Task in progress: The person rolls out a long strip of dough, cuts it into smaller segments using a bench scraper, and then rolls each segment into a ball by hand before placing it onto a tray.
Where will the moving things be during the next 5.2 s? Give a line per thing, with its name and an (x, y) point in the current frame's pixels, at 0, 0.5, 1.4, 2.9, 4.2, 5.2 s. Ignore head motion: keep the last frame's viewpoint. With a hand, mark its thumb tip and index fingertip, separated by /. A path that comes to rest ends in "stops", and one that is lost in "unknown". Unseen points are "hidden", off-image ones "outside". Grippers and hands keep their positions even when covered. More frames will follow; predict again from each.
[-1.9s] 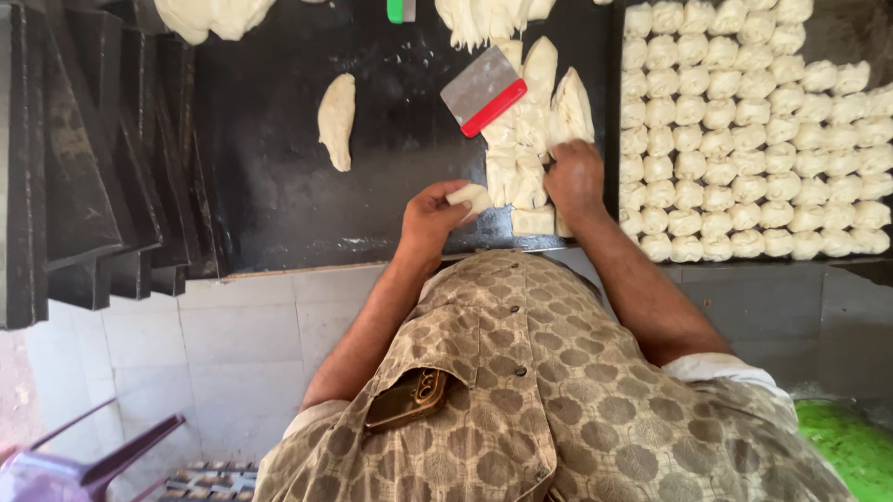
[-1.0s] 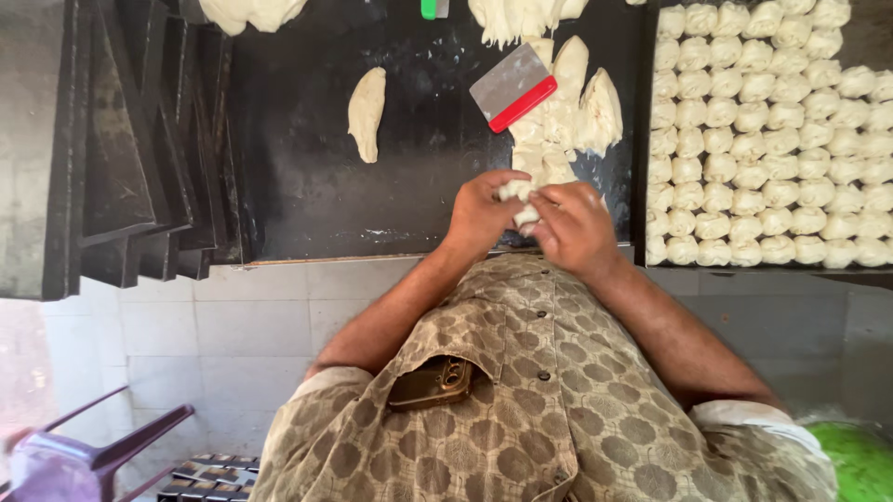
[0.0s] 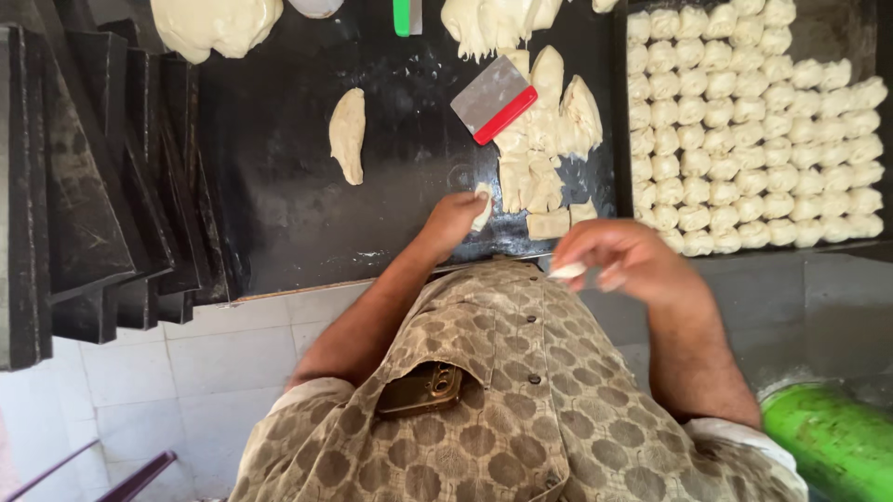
small dough piece: (481, 206) (516, 203) (696, 162) hidden hidden hidden
small dough piece: (548, 223) (548, 223) (548, 223) (533, 220) (536, 211) (522, 204)
left hand: (492, 198)/(490, 209) (513, 216)/(516, 175) (511, 203)/(521, 189) (517, 222)/(520, 201) (547, 221)/(557, 201) (532, 224)/(535, 174)
right hand: (598, 270)/(576, 264) (541, 192)/(544, 184) (687, 176)/(717, 153) (548, 215)/(550, 206) (555, 205)/(553, 183) (580, 187)/(578, 175)

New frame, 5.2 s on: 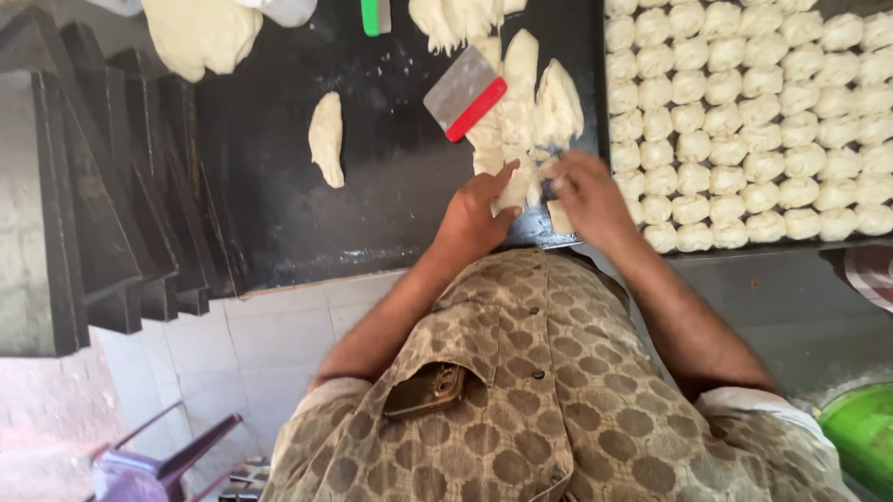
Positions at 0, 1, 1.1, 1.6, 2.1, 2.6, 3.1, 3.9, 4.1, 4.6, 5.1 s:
small dough piece: (513, 191) (550, 191) (605, 163) outside hidden hidden hidden hidden hidden hidden hidden
small dough piece: (560, 216) (560, 216) (560, 216) (560, 216) (560, 216) (523, 215) (515, 190) (519, 195) (529, 205) (515, 208) (529, 212)
left hand: (514, 212)/(512, 161) (523, 198)/(542, 188) (516, 191)/(529, 172) (492, 190)/(494, 182) (498, 182)/(500, 172) (526, 222)/(529, 196) (513, 192)/(512, 172) (514, 201)/(516, 184) (524, 215)/(528, 187) (512, 219)/(521, 191) (527, 229)/(524, 204)
right hand: (558, 171)/(558, 159) (556, 200)/(562, 171) (606, 177)/(622, 145) outside (638, 159)/(633, 144) (546, 208)/(541, 198) (538, 200)/(535, 178) (537, 209)/(541, 184) (533, 198)/(540, 184) (520, 214)/(523, 193) (526, 212)/(533, 205)

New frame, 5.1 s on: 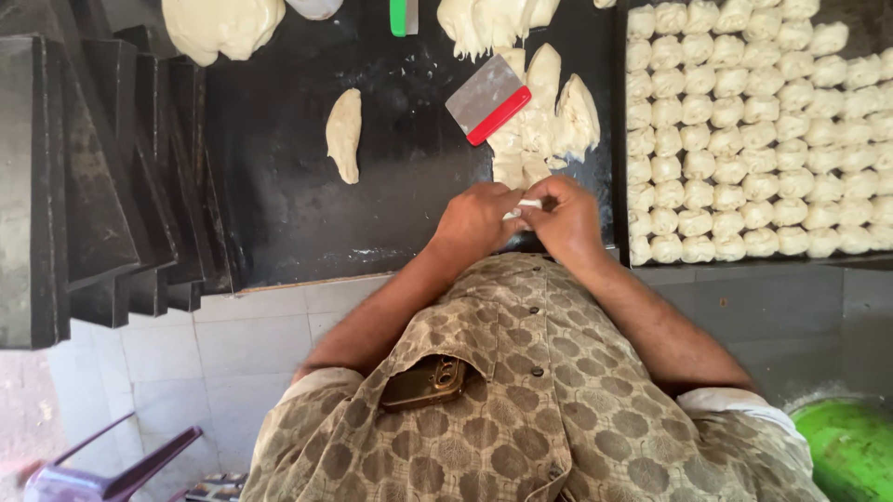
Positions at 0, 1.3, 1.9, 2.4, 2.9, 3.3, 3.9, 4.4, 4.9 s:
red-handled bench scraper: (488, 99) (488, 99) (488, 99) (488, 99) (488, 99) (513, 103) (438, 93) stops
small dough piece: (523, 208) (540, 195) (721, 149) outside hidden hidden hidden hidden hidden
long dough strip: (507, 148) (507, 148) (507, 148) (507, 148) (507, 148) (507, 148) (507, 123) (512, 166) (536, 220)
left hand: (521, 223)/(520, 199) (526, 193)/(534, 178) (502, 185)/(510, 170) (490, 201)/(493, 194) (486, 200)/(487, 192) (443, 212)/(444, 206) (426, 233)/(427, 226) (519, 191)/(503, 157) (470, 235)/(471, 231)
right hand: (521, 208)/(528, 201) (536, 216)/(540, 199) (723, 163)/(757, 139) outside (655, 91)/(654, 82) (532, 102)/(553, 93) (501, 70)/(521, 51) (517, 160)/(528, 129) (646, 203)/(667, 158)

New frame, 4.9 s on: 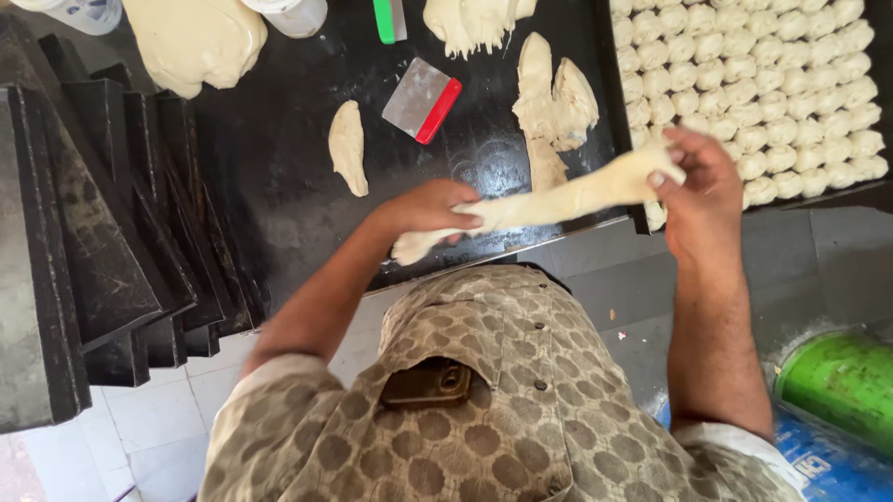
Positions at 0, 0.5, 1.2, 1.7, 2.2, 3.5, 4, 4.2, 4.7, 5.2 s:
red-handled bench scraper: (421, 100) (421, 100) (421, 100) (421, 100) (421, 100) (495, 198) (524, 206) (533, 208) (561, 205) (563, 189)
long dough strip: (544, 205) (552, 201) (605, 190) (610, 185) (606, 196) (553, 209) stops
left hand: (477, 225)/(476, 222) (493, 223)/(483, 225) (518, 228)/(512, 198) (515, 229)/(511, 203) (495, 225)/(496, 208) (406, 247)/(398, 238) (425, 222)/(419, 214) (427, 224)/(421, 216) (425, 217)/(418, 208) (424, 216)/(416, 208)
right hand: (651, 181)/(669, 136) (640, 209)/(635, 185) (611, 219)/(599, 194) (577, 230)/(560, 205) (540, 241)/(513, 221) (483, 187)/(480, 157) (526, 185)/(527, 161) (540, 183)/(540, 162) (572, 181)/(571, 162) (586, 178)/(582, 165)

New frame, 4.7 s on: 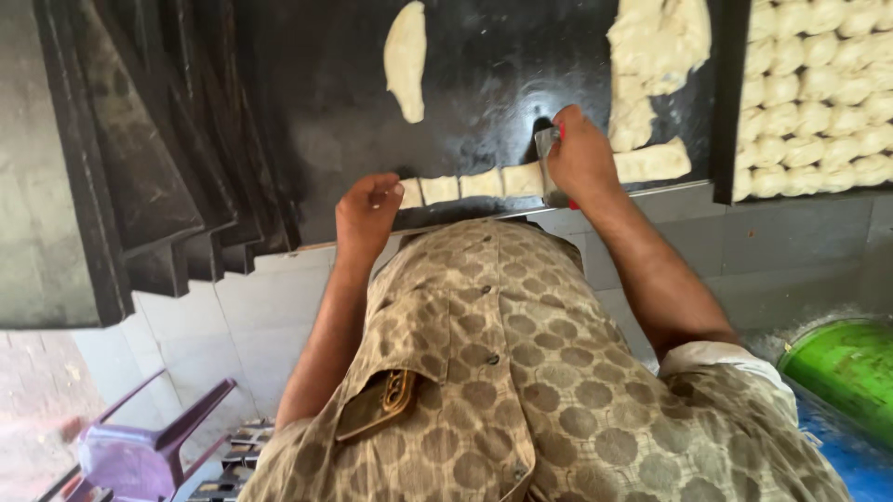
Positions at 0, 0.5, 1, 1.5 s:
red-handled bench scraper: (553, 165) (556, 145) (639, 144) (544, 54)
left hand: (397, 186)/(391, 175) (396, 185)/(389, 175) (348, 190)/(330, 180) (340, 229)/(323, 226)
right hand: (561, 140)/(560, 118) (576, 136)/(572, 121) (651, 118)/(663, 100) (627, 92)/(631, 80)

